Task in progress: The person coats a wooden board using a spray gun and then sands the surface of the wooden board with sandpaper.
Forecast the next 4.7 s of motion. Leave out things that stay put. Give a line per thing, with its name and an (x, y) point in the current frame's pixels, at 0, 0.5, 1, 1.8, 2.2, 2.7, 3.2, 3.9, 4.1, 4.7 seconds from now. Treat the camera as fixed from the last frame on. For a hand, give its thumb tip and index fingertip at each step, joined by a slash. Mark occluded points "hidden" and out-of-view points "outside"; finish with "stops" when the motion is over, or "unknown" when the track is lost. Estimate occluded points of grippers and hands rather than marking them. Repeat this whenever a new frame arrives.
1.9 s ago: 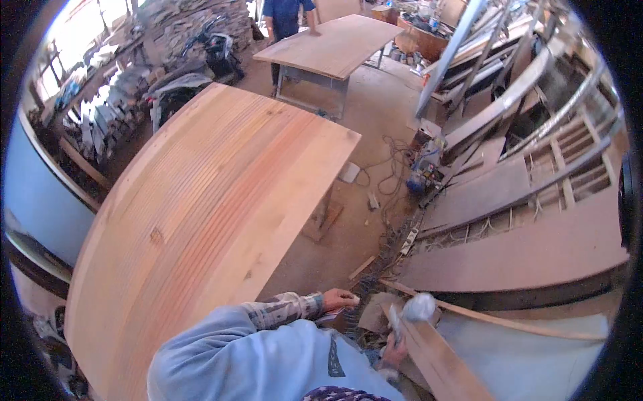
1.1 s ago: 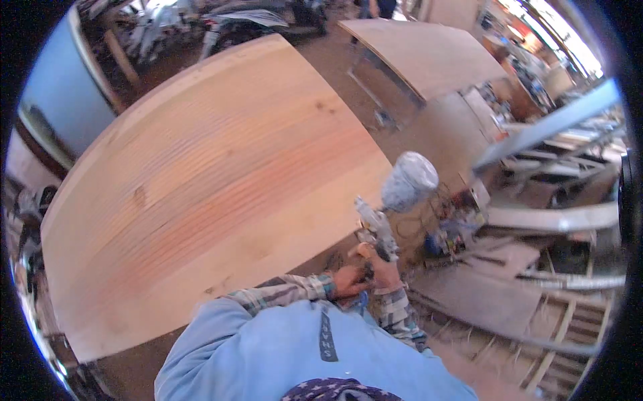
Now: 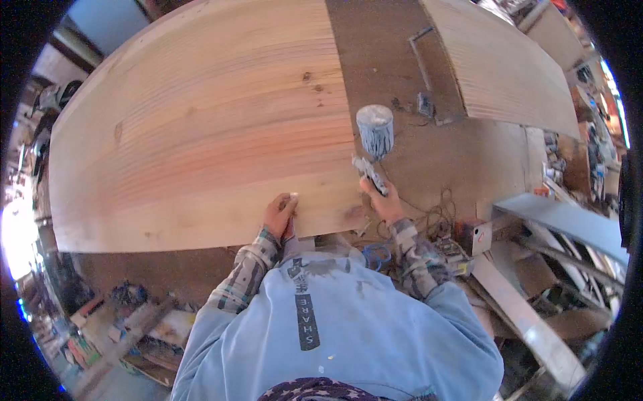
grey spray gun with cup and blue hose: (374, 151) (353, 130) (346, 108) (334, 16) outside (304, 29) (324, 110) (261, 166) (238, 167) (127, 194)
piece of sandpaper: (290, 224) (291, 228) (308, 228) (329, 249) (373, 274) (350, 260) (333, 320) (310, 331) (305, 333) (291, 339)
left hand: (294, 199)/(294, 197) (294, 201)/(292, 198) (295, 195)/(285, 197) (301, 231)/(293, 232) (344, 272)/(345, 276) (321, 256)/(320, 259) (306, 313)/(306, 312) (358, 329)/(359, 328) (354, 325)/(356, 323) (272, 336)/(276, 336)
right hand: (364, 182)/(365, 181) (359, 164)/(362, 166) (362, 140)/(361, 139) (334, 35)/(341, 42) outside (314, 49)/(320, 55) (326, 142)/(334, 145) (240, 175)/(254, 187) (223, 176)/(236, 188) (133, 212)/(147, 210)

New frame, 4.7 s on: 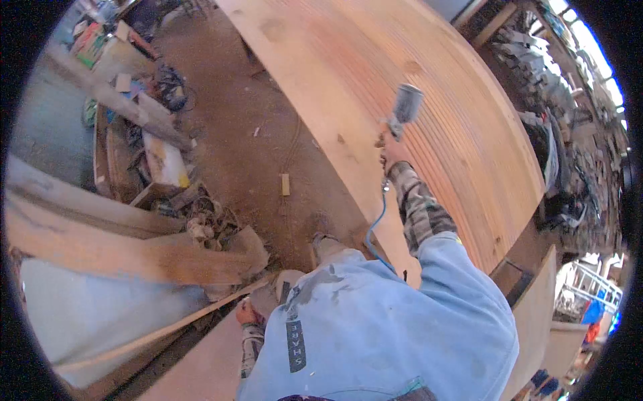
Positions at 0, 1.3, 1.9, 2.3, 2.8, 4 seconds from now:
grey spray gun with cup and blue hose: (401, 115) (447, 144) (499, 202) (531, 203) (518, 116) (492, 113)
piece of sandpaper: (258, 319) (262, 186) (253, 195) (253, 199) (256, 213) (250, 196)
left hand: (249, 299)/(248, 300) (274, 162)/(270, 163) (268, 179)/(262, 180) (266, 177)/(260, 178) (264, 188)/(258, 194) (261, 176)/(255, 177)
right hand: (383, 126)/(381, 140) (428, 145)/(419, 157) (487, 199)/(474, 206) (526, 195)/(516, 200) (507, 107)/(502, 115) (483, 110)/(474, 121)

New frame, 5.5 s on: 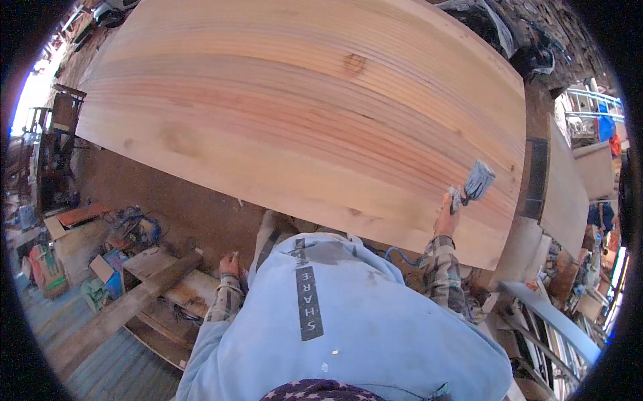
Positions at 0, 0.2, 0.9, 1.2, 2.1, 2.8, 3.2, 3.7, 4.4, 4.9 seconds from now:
grey spray gun with cup and blue hose: (471, 186) (404, 160) (210, 93) (248, 85) (360, 51) (356, 53) (440, 44) outside outside (243, 9)
piece of sandpaper: (243, 275) (227, 256) (162, 250) (154, 231) (151, 211) (155, 225) (150, 211) (149, 212) (152, 223) (155, 210)
left hand: (238, 253)/(234, 253) (222, 234)/(218, 235) (156, 232)/(158, 235) (150, 210)/(153, 213) (152, 192)/(151, 194) (157, 204)/(155, 209) (154, 191)/(150, 194) (150, 191)/(148, 195) (153, 202)/(152, 208) (154, 192)/(153, 199)
right hand: (446, 191)/(443, 192) (385, 182)/(386, 184) (196, 121)/(210, 129) (225, 108)/(237, 120) (330, 60)/(337, 75) (342, 63)/(350, 88) (420, 50)/(420, 76) outside/(328, 3) outside (233, 20)/(237, 33)

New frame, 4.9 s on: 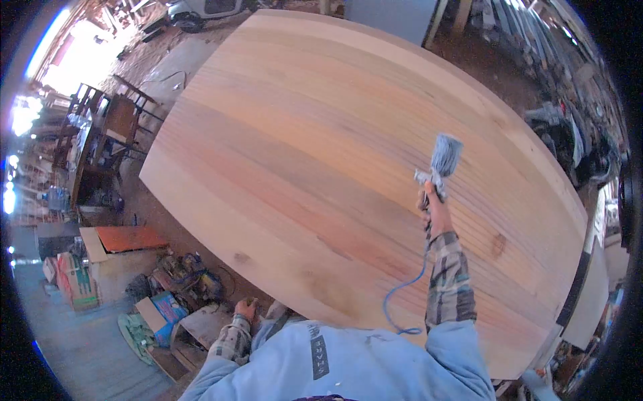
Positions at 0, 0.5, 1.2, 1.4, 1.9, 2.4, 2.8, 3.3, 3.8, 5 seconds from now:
grey spray gun with cup and blue hose: (440, 167) (344, 109) (248, 66) (265, 70) (335, 46) (257, 23) (357, 38) (242, 63) (269, 124) (184, 142)
piece of sandpaper: (256, 319) (223, 292) (183, 271) (165, 218) (215, 161) (215, 158) (214, 159) (212, 158) (216, 162) (172, 212)
left hand: (258, 302)/(252, 303) (220, 274)/(221, 275) (175, 253)/(177, 254) (162, 197)/(165, 195) (234, 146)/(235, 142) (234, 147)/(236, 140) (234, 145)/(236, 141) (233, 143)/(234, 139) (233, 147)/(234, 143) (184, 194)/(184, 189)
right hand: (428, 183)/(424, 196) (331, 117)/(332, 133) (240, 76)/(244, 90) (257, 79)/(261, 94) (321, 53)/(322, 66) (251, 26)/(252, 38) (341, 52)/(347, 64) (237, 77)/(243, 88) (257, 147)/(264, 157) (182, 164)/(192, 166)

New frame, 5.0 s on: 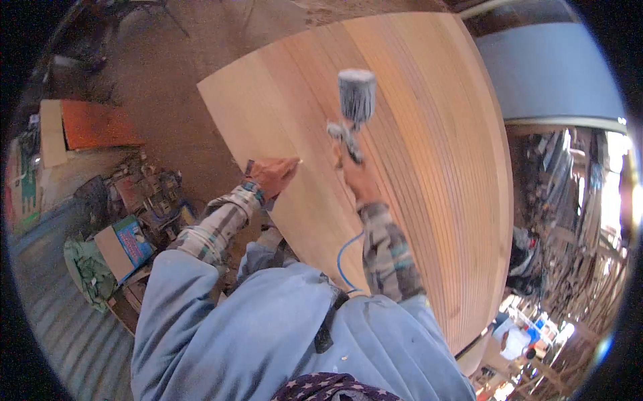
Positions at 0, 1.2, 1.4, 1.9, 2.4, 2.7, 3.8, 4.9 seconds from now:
grey spray gun with cup and blue hose: (353, 114) (375, 306) (412, 327) (423, 320) (344, 330) (377, 354) (372, 398) outside
piece of sandpaper: (258, 181) (272, 269) (267, 303) (300, 318) (302, 305) (324, 312) (377, 353) (387, 384)
left hand: (294, 169)/(295, 160) (288, 248)/(292, 246) (280, 283)/(282, 278) (320, 304)/(317, 298) (349, 287)/(344, 286) (357, 304)/(351, 303) (392, 354)/(389, 352) (393, 386)/(385, 384)
right hand: (339, 148)/(340, 151) (363, 332)/(360, 323) (393, 340)/(393, 336) (410, 330)/(403, 330) (338, 359)/(339, 338) (353, 378)/(355, 362) (363, 397)/(362, 393) outside

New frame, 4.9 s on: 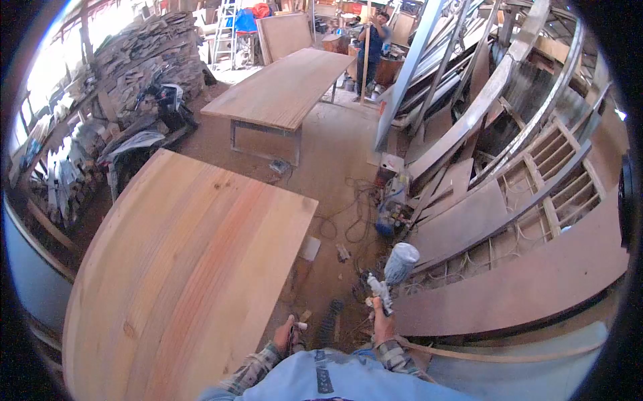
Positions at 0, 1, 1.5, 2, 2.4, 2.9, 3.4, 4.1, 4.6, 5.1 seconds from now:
grey spray gun with cup and blue hose: (392, 277) (411, 183) (414, 171) (383, 112) (372, 99) (375, 86) (372, 77) (377, 68) (364, 64) (368, 65)
piece of sandpaper: (294, 338) (306, 239) (314, 220) (320, 132) (323, 109) (329, 88) (330, 78) (345, 70) stops
left hand: (294, 317)/(303, 328) (298, 217)/(296, 223) (304, 199)/(301, 204) (319, 118)/(318, 122) (324, 100)/(325, 104) (329, 84)/(330, 87) (333, 75)/(332, 77) (346, 67)/(346, 70) stops
right hand: (376, 298)/(371, 303) (404, 191)/(402, 203) (408, 184)/(409, 189) (374, 119)/(376, 128) (362, 102)/(365, 110) (366, 88)/(368, 95) (366, 78)/(369, 85) (371, 67)/(372, 74) (362, 65)/(362, 69) (364, 65)/(365, 71)

